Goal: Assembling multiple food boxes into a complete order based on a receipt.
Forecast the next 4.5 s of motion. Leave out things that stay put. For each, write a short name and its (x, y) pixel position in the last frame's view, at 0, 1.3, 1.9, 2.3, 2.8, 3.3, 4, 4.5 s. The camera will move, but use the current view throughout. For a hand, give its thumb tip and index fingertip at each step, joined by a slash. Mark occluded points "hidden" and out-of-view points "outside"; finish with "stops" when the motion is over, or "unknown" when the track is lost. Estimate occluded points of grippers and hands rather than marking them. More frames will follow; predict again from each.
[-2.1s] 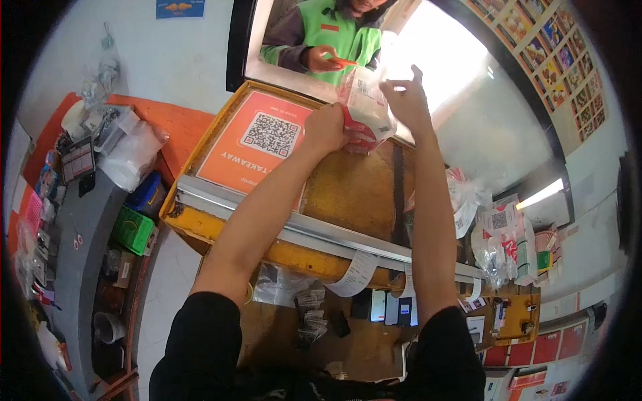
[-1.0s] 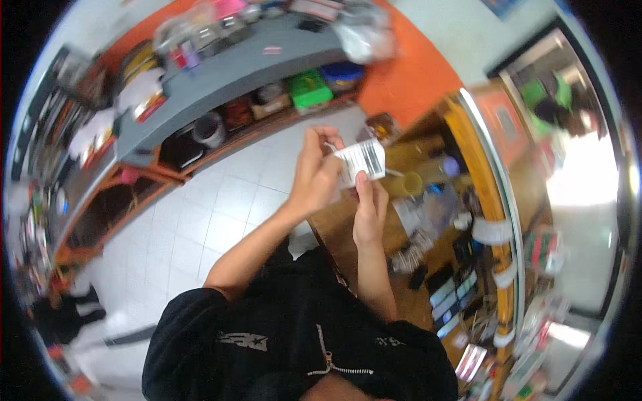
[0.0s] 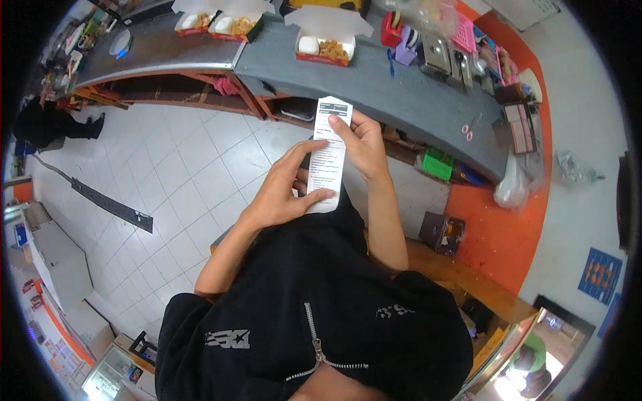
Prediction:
white paper receipt: (328, 155) hidden hidden outside outside outside stops
black mesh food cover: (323, 6) outside outside outside outside stops
left hand: (330, 194)/(324, 145) outside outside/(287, 2) outside outside (332, 2)/outside (337, 2)/outside (333, 6)/outside
right hand: (332, 117)/(326, 113) (378, 31)/(376, 43) (377, 4)/(371, 14) outside outside (360, 22)/(359, 25) stops

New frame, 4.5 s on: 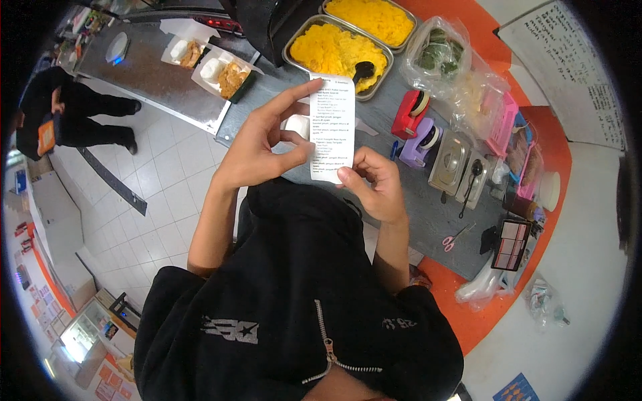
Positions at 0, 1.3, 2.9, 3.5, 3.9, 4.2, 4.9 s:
white paper receipt: (332, 128) (313, 92) (285, 156) (265, 101) (312, 55) (319, 71) (334, 110)
black serving scoop: (363, 71) (363, 71) (363, 71) (363, 71) (364, 76) (367, 78) (356, 85)
left hand: (306, 147)/(322, 85) (286, 108)/(301, 61) (279, 181)/(271, 135) (248, 126)/(256, 75) (302, 89)/(321, 62) (332, 107)/(319, 107) (329, 90)/(334, 101)
right hand: (340, 171)/(340, 172) (484, 148)/(483, 146) (498, 147)/(496, 145) (358, 82)/(362, 83) (366, 83)/(376, 81) (375, 87)/(380, 76) (368, 99)/(357, 82)

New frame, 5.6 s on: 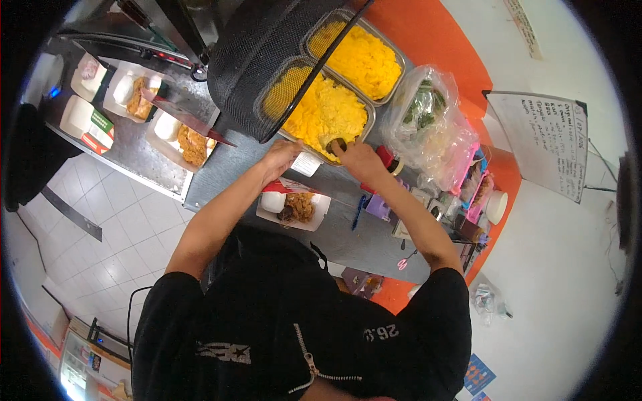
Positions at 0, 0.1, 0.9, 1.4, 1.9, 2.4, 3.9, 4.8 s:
white paper receipt: (306, 163) (309, 164) (306, 165) (300, 166) (236, 234) (239, 232) (294, 292) (285, 287)
black serving scoop: (336, 146) (338, 148) (348, 133) (359, 128) (319, 228) (309, 193) (342, 160) (342, 160)
left hand: (301, 140)/(307, 147) (303, 140)/(309, 148) (303, 138)/(308, 150) (302, 172)/(297, 165) (231, 231)/(236, 222) (233, 233)/(235, 217) (294, 313)/(277, 276) (282, 306)/(264, 268)
right hand: (347, 160)/(340, 152) (348, 159)/(342, 150) (355, 137)/(348, 128) (369, 134)/(363, 131) (328, 237)/(319, 226) (308, 210)/(313, 191) (429, 92)/(430, 90) (439, 118)/(445, 114)

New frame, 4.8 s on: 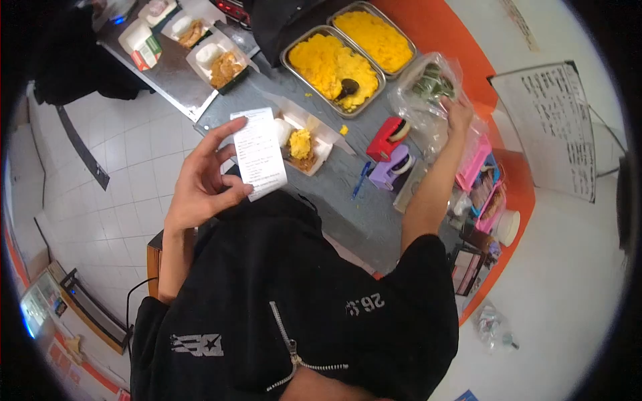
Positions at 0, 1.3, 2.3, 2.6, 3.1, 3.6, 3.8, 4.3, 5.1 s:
white paper receipt: (259, 152) (255, 148) (278, 153) (278, 157) (279, 149) (282, 148) (281, 145) (277, 137) (223, 141)
paper box of rice and chicken bites: (301, 146) (301, 146) (301, 146) (301, 146) (301, 146) (301, 146) (301, 146) (318, 146) (325, 165)
left hand: (249, 181)/(245, 118) (244, 185)/(248, 116) (254, 173)/(269, 117) (257, 180)/(274, 118) (254, 160)/(272, 108) (256, 157)/(278, 107) (259, 158)/(277, 107) (259, 171)/(273, 110) (218, 167)/(223, 123)
right hand: (447, 96)/(453, 95) (295, 142)/(295, 133) (290, 192)/(299, 161) (285, 198)/(295, 164) (288, 202)/(296, 167) (289, 205)/(297, 165) (287, 206)/(295, 165) (325, 162)/(329, 170) (346, 185)/(354, 193)

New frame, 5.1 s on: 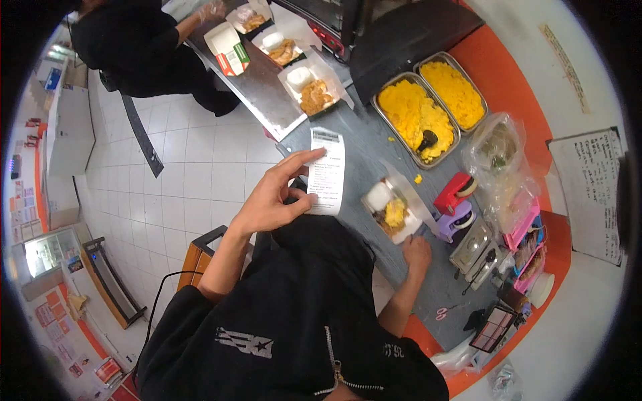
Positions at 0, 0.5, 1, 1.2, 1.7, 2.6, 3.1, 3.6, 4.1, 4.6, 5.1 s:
white paper receipt: (325, 172) (290, 105) (275, 77) hidden hidden (420, 171) (405, 159) (410, 165) (358, 212) (261, 239) (266, 158)
black serving scoop: (428, 140) (428, 140) (428, 140) (428, 140) (431, 140) (418, 142) (416, 162) (421, 164) (419, 162) (433, 136) (416, 123)
paper box of rice and fried chicken: (310, 89) (314, 92) (347, 134) (360, 145) (356, 140) stops
paper box of rice and fried chicken: (279, 48) (279, 48) (286, 52) (304, 72) (309, 91) stops
left hand: (315, 196)/(329, 156) (278, 86)/(279, 82) (306, 73)/(302, 76) (317, 95)/(312, 98) (335, 135)/(331, 122) (410, 150)/(418, 154) (397, 147)/(408, 146) (399, 155)/(409, 153) (360, 171)/(370, 178) (256, 219)/(265, 220) (259, 150)/(258, 141)
right hand: (408, 233)/(413, 242) (326, 111)/(335, 128) (367, 160)/(369, 168) (375, 175)/(379, 181) (424, 145)/(430, 151) (422, 164)/(422, 142) (422, 168)/(419, 164) (421, 172)/(417, 163) (420, 169)/(421, 154) (432, 133)/(432, 140) (428, 118)/(422, 131)

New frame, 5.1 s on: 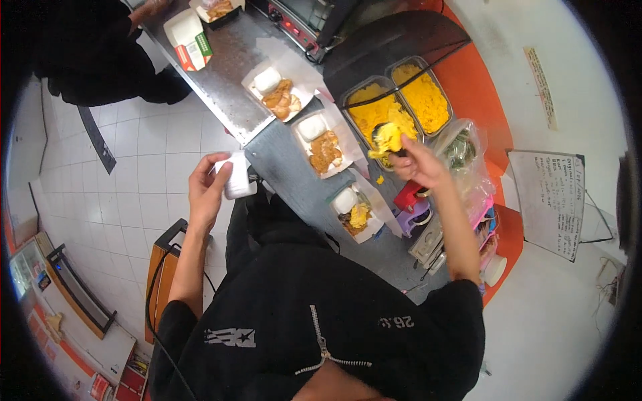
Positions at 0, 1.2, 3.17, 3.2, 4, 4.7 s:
white paper receipt: (237, 175) (266, 127) (386, 176) (387, 178) (324, 200) (204, 201)
black serving scoop: (387, 138) (396, 156) (379, 158) (380, 159) (419, 136) (306, 88)
left hand: (229, 167)/(227, 157) (254, 163)/(264, 86) (384, 166)/(386, 163) (385, 166)/(387, 163) (310, 185)/(306, 170) (190, 199)/(197, 197)
right hand: (401, 135)/(393, 146) (391, 170)/(400, 164) (387, 167)/(381, 154) (388, 166)/(381, 155) (431, 138)/(418, 137) (302, 106)/(307, 86)

